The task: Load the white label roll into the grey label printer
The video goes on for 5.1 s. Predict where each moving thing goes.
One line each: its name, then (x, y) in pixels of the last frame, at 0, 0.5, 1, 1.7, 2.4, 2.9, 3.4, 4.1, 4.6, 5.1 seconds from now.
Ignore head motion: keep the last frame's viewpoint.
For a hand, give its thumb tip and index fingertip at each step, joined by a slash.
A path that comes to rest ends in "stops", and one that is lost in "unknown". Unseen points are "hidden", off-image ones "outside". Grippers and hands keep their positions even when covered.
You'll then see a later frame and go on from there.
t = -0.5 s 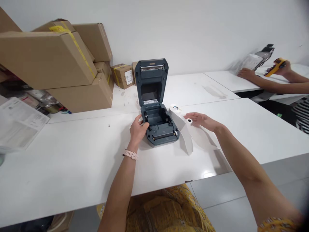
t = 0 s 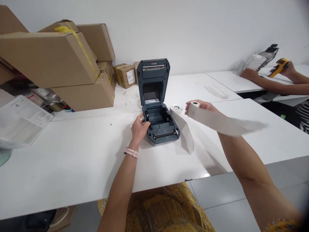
small white label roll: (195, 108) (158, 121) (156, 121) (159, 122) (159, 122) (158, 122) (158, 122) hidden hidden hidden
grey label printer with hinged lid: (157, 106) (157, 106) (157, 106) (157, 106) (157, 106) (157, 106) (157, 106) (160, 119) stops
left hand: (148, 123)/(143, 114) (148, 123)/(144, 115) (148, 123)/(144, 115) (149, 123)/(145, 115) (152, 121)/(146, 116) (153, 123)/(144, 113) (167, 149)/(170, 137) (164, 148)/(170, 148) (171, 155)/(169, 160) (174, 140)/(173, 154)
right hand: (192, 113)/(185, 106) (157, 123)/(153, 119) (162, 133)/(156, 130) (163, 144)/(157, 135) (164, 145)/(158, 137) (163, 152)/(159, 142) (168, 53)/(161, 54) (176, 128)/(161, 127) stops

